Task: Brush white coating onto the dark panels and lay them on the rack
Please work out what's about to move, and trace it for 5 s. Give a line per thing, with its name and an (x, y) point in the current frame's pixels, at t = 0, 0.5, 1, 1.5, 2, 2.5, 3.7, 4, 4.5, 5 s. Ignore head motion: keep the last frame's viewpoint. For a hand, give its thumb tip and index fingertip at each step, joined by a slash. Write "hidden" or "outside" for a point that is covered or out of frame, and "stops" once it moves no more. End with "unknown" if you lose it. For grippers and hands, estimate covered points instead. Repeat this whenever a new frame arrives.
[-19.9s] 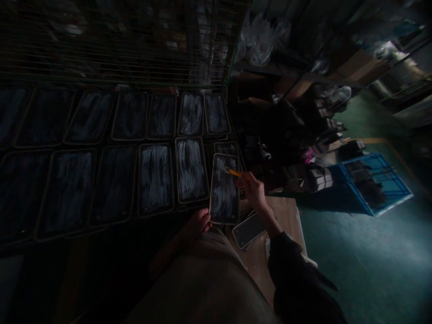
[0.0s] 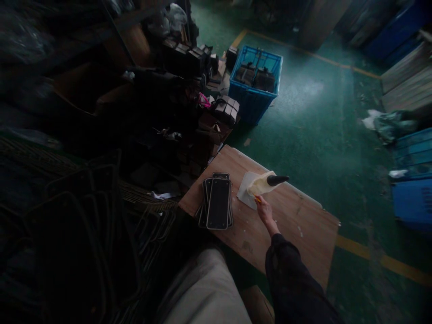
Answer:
yellow-handled brush: (257, 198) (259, 197) (210, 223) outside outside hidden outside outside outside outside
dark rectangular panel: (67, 259) (66, 265) (64, 273) outside outside outside (17, 318) outside (26, 309) (33, 311)
right hand: (256, 200)/(255, 198) (266, 193)/(261, 195) unknown

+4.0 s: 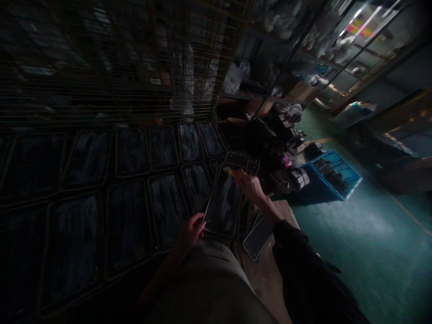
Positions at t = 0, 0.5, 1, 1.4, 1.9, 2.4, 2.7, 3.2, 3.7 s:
yellow-handled brush: (234, 174) (227, 230) (249, 179) (246, 191) (242, 226) (271, 194) (264, 206) (263, 206) (266, 192)
dark rectangular panel: (223, 201) (225, 198) (227, 201) (228, 199) (230, 198) (236, 199) (233, 200) (246, 193) (230, 200)
left hand: (206, 222)/(207, 218) (206, 221)/(206, 218) (208, 221)/(207, 219) (210, 221)/(206, 218) (213, 221)/(208, 218) (221, 220)/(215, 222) (218, 220)/(212, 218) (227, 204)/(223, 197) (212, 218)/(211, 213)
right hand: (236, 178)/(233, 174) (241, 230)/(233, 229) (251, 187)/(246, 183) (256, 195)/(247, 193) (256, 226)/(247, 224) (268, 210)/(263, 201) (262, 221)/(256, 213) (256, 223)/(252, 214) (264, 208)/(257, 198)

